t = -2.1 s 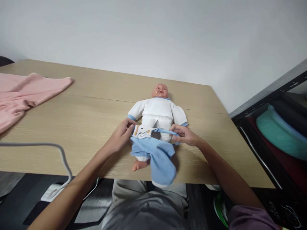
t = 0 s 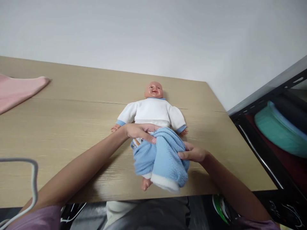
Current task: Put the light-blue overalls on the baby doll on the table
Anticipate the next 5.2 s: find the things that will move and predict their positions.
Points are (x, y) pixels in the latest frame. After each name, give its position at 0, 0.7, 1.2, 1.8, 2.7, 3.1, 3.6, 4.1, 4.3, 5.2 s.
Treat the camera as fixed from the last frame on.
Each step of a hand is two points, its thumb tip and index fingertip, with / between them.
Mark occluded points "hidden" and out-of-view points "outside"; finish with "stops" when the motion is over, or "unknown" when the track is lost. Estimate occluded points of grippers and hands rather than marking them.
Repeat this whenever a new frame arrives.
light-blue overalls: (161, 156) (158, 150) (158, 149) (164, 166) (163, 168) (162, 166) (163, 163) (161, 158) (160, 157) (160, 151)
left hand: (157, 145)/(165, 144) (151, 154)/(153, 148) (160, 149)/(171, 143) (167, 164)/(168, 154) (161, 168)/(169, 152) (169, 170)/(175, 148) (166, 166)/(169, 148) (163, 162)/(171, 148) (162, 158)/(165, 155) (143, 147)/(147, 143)
right hand: (178, 158)/(171, 155) (184, 153)/(176, 154) (174, 144)/(172, 138) (177, 175)/(179, 166) (175, 178)/(176, 165) (174, 172)/(183, 158) (181, 169)/(183, 157) (178, 165)/(181, 155) (177, 163)/(179, 158) (173, 137)/(178, 135)

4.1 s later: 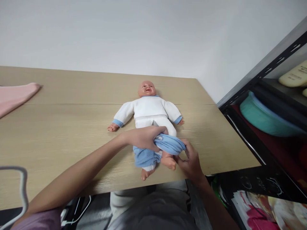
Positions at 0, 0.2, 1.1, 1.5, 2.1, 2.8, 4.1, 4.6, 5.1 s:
light-blue overalls: (159, 149) (158, 148) (156, 142) (155, 138) (152, 131) (150, 133) (153, 132) (153, 130) (153, 129)
left hand: (160, 151)/(167, 138) (159, 147)/(161, 144) (141, 139)/(144, 136) (142, 126)/(142, 122) (140, 115)/(136, 118) (136, 111)/(135, 115) (137, 116)/(136, 120) (137, 115)/(139, 115) unknown
right hand: (174, 154)/(176, 145) (173, 152)/(175, 148) (168, 129)/(172, 126) (167, 122)/(167, 123) (164, 115)/(165, 115) (166, 114)/(166, 117) (166, 114)/(165, 116) (168, 113)/(166, 111) unknown

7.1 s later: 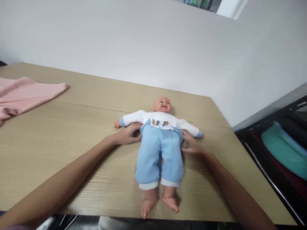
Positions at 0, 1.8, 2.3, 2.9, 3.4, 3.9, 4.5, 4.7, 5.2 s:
light-blue overalls: (161, 147) (166, 137) (164, 140) (160, 144) (161, 144) (159, 143) (158, 144) (158, 146) (155, 147)
baby doll in white top: (161, 128) (164, 122) (164, 123) (161, 127) (161, 127) (161, 127) (162, 129) (161, 129) (158, 130)
left hand: (145, 139)/(148, 130) (150, 128)/(152, 129) (143, 128)/(142, 129) (142, 124)/(142, 125) (145, 121)/(143, 125) (143, 121)/(141, 124) (141, 123)/(141, 125) (139, 124)/(139, 124) (128, 126)/(128, 124)

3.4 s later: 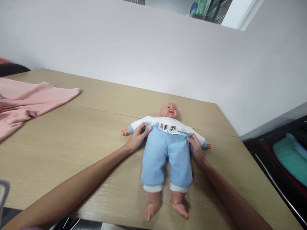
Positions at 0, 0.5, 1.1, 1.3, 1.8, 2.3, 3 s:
light-blue overalls: (168, 151) (166, 150) (166, 151) (166, 153) (163, 154) (161, 154) (160, 153)
left hand: (153, 127)/(150, 131) (151, 127)/(149, 129) (148, 129)/(149, 130) (147, 130)/(147, 130) (136, 132)/(137, 130) (140, 118)/(140, 123) (143, 115)/(142, 119)
right hand: (187, 137)/(187, 136) (161, 113)/(161, 113) (142, 125)/(136, 122) (146, 119)/(144, 110) (154, 124)/(144, 121) (153, 125)/(157, 128) (147, 132)/(152, 127)

